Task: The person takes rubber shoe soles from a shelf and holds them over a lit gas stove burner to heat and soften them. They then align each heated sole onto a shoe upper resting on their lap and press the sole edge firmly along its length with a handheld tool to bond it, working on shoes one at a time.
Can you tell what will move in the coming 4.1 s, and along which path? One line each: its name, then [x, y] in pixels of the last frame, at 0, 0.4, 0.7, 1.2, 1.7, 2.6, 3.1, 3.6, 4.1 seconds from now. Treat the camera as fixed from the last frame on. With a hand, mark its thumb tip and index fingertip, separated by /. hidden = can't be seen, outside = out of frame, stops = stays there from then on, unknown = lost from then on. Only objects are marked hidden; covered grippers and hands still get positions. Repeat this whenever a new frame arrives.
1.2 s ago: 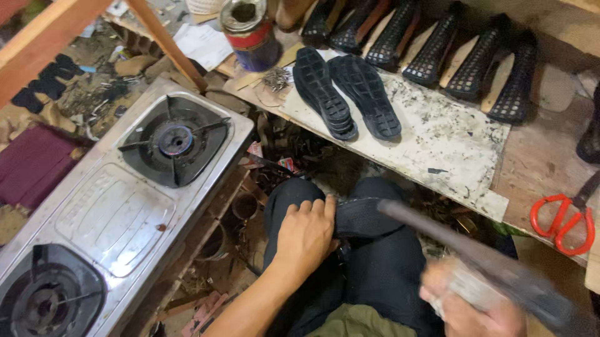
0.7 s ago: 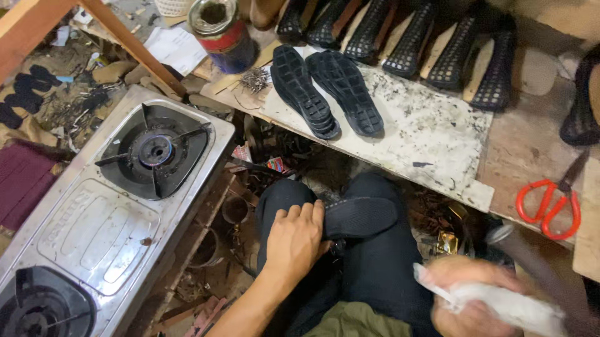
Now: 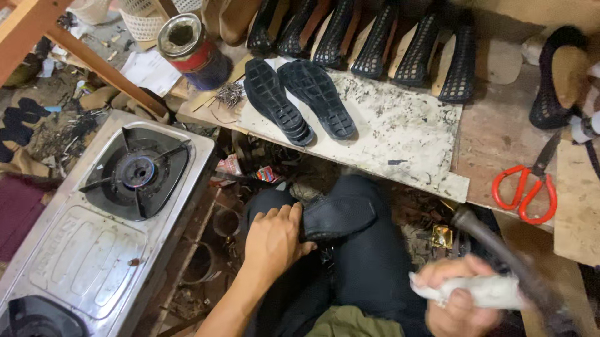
hammer with white wrapped handle: [492, 290] [394, 263] [416, 297] [365, 227] [433, 226] [479, 191] stops
black mesh shoe on wooden last: [326, 219] [321, 219] [325, 219] [323, 224] [323, 216] [341, 261] [355, 289] [347, 294] [337, 279]
left hand: [310, 250]/[295, 208] [311, 251]/[296, 208] [311, 250]/[298, 206] [313, 251]/[298, 208] [311, 250]/[292, 209] [311, 255]/[341, 258] [321, 273]/[321, 261] [320, 278]/[321, 268] [291, 291]/[293, 248]
right hand: [421, 267]/[417, 238] [381, 283]/[380, 260] [361, 271]/[367, 250] [364, 253]/[363, 239] [425, 244]/[431, 240] [379, 276]/[374, 241] [367, 296]/[348, 275] [355, 324]/[347, 287] [368, 304]/[355, 281]

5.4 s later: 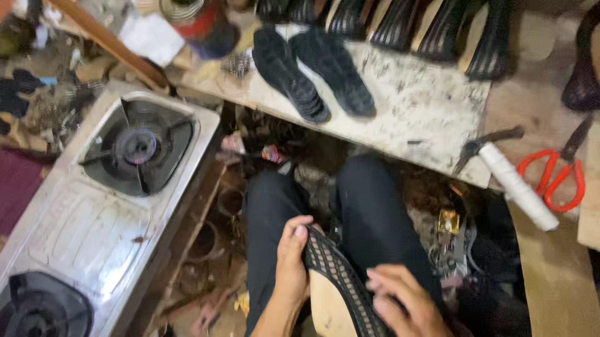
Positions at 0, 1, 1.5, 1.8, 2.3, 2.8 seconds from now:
black mesh shoe on wooden last: [339, 286] [345, 303] [333, 295] [334, 290] [347, 256] [352, 259]
left hand: [302, 225]/[311, 216] [315, 247]/[322, 239] [279, 229]/[294, 226] [275, 217]/[293, 216] [286, 214]/[302, 202] [293, 216]/[300, 201]
right hand: [374, 300]/[366, 278] [349, 269]/[350, 271] [380, 292]/[366, 280] [395, 305]/[397, 302] [383, 295]/[377, 253] [390, 279]/[371, 255]

